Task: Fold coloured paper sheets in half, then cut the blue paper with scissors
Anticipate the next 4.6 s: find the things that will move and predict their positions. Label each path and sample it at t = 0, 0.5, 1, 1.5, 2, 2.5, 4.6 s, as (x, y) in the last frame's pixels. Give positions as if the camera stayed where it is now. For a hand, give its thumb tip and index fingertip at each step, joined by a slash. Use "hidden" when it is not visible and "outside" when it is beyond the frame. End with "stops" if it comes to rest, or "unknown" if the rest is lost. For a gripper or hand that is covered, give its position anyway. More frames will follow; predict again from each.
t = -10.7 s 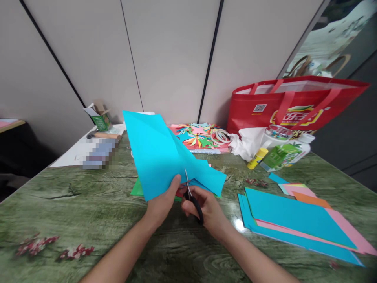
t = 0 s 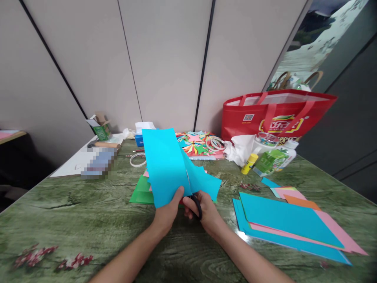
creased blue paper sheet: (173, 167) (173, 167) (174, 166) (174, 166) (174, 166) (175, 166) (177, 180)
black-handled scissors: (193, 197) (193, 197) (194, 196) (194, 196) (194, 196) (195, 196) (217, 177)
left hand: (181, 188)/(181, 198) (183, 188)/(183, 205) (183, 189)/(182, 201) (184, 189)/(184, 204) (184, 189)/(184, 204) (184, 189)/(185, 205) (159, 171)/(161, 168)
right hand: (181, 197)/(188, 207) (181, 200)/(187, 210) (182, 199)/(188, 208) (182, 198)/(188, 209) (183, 198)/(189, 210) (182, 197)/(190, 211) (205, 180)/(202, 170)

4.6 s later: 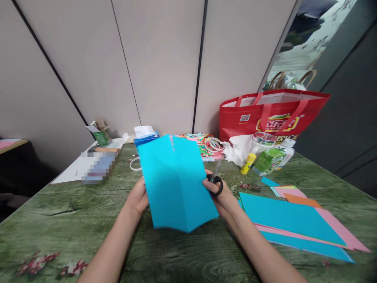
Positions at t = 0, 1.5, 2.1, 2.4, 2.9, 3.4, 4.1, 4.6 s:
creased blue paper sheet: (176, 182) (163, 158) (166, 161) stops
black-handled scissors: (215, 178) (183, 211) (186, 207) stops
left hand: (158, 174)/(160, 171) (162, 170)/(171, 167) (170, 174)/(182, 179) (172, 176)/(184, 181) (171, 176)/(184, 180) (169, 177)/(183, 179) (169, 177)/(182, 176) (169, 176)/(182, 175)
right hand: (204, 182)/(201, 171) (176, 228)/(173, 213) (176, 215)/(176, 207) (177, 213)/(180, 205) stops

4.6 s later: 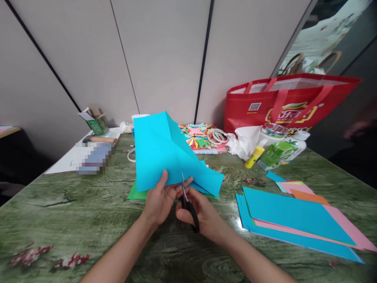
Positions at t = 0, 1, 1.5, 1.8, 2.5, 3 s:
creased blue paper sheet: (167, 152) (166, 152) (165, 153) (157, 155) stops
left hand: (168, 170)/(182, 169) (169, 170)/(182, 169) (170, 170)/(182, 170) (177, 173)/(178, 167) (176, 173)/(175, 165) (175, 173)/(174, 164)

